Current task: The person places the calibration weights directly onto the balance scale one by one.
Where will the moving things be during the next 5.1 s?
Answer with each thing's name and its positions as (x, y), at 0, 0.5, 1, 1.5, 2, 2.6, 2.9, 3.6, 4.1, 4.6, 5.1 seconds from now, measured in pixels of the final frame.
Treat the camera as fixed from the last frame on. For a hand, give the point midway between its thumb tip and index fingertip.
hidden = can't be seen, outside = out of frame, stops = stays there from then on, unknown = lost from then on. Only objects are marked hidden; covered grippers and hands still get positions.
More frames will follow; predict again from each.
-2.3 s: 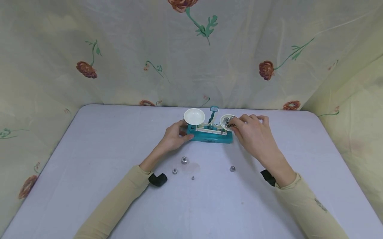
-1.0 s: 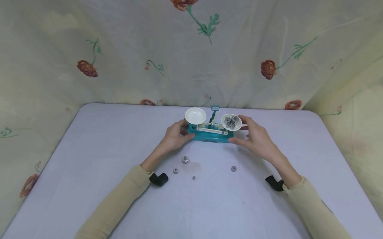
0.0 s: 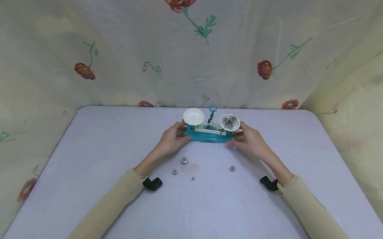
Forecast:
left hand: (193, 129) (192, 132) (190, 135) (199, 143) (209, 148) (221, 155) (226, 158) (234, 166) (238, 167) (235, 168) (233, 166)

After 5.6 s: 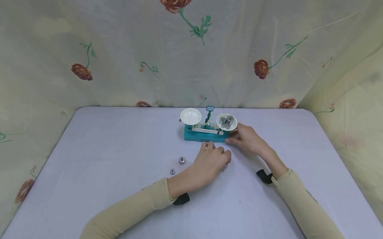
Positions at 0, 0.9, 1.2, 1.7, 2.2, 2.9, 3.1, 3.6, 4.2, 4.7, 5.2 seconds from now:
medium steel calibration weight: hidden (218, 145) (215, 140) (208, 129) (199, 120) (190, 111) (190, 111) stops
left hand: (229, 161) (222, 145) (220, 141) (214, 130) (204, 121) (196, 113) (195, 113) (195, 114) (194, 112) (193, 113) (192, 117)

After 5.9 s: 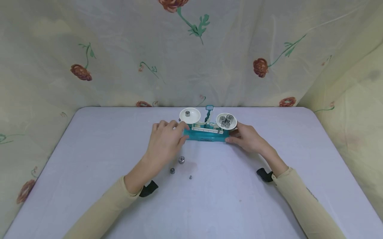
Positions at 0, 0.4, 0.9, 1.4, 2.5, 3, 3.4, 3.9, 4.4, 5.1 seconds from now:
large steel calibration weight: (181, 160) (181, 160) hidden hidden hidden hidden hidden hidden hidden (189, 125)
left hand: (193, 132) (194, 141) (192, 149) (195, 152) (189, 155) (189, 155) (188, 154) (190, 149) (191, 141) (194, 128)

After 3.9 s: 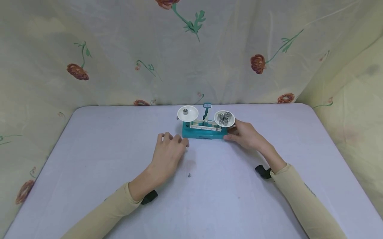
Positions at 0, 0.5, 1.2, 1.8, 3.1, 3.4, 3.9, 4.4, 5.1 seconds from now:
left hand: (189, 147) (189, 139) (192, 126) (192, 120) (194, 115) (193, 115) (193, 115) (194, 117) (198, 123)

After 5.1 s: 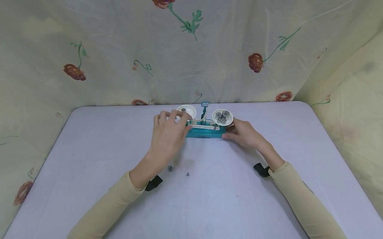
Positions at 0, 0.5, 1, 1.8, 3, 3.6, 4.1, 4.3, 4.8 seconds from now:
left hand: (195, 123) (200, 132) (203, 146) (202, 154) (197, 161) (196, 155) stops

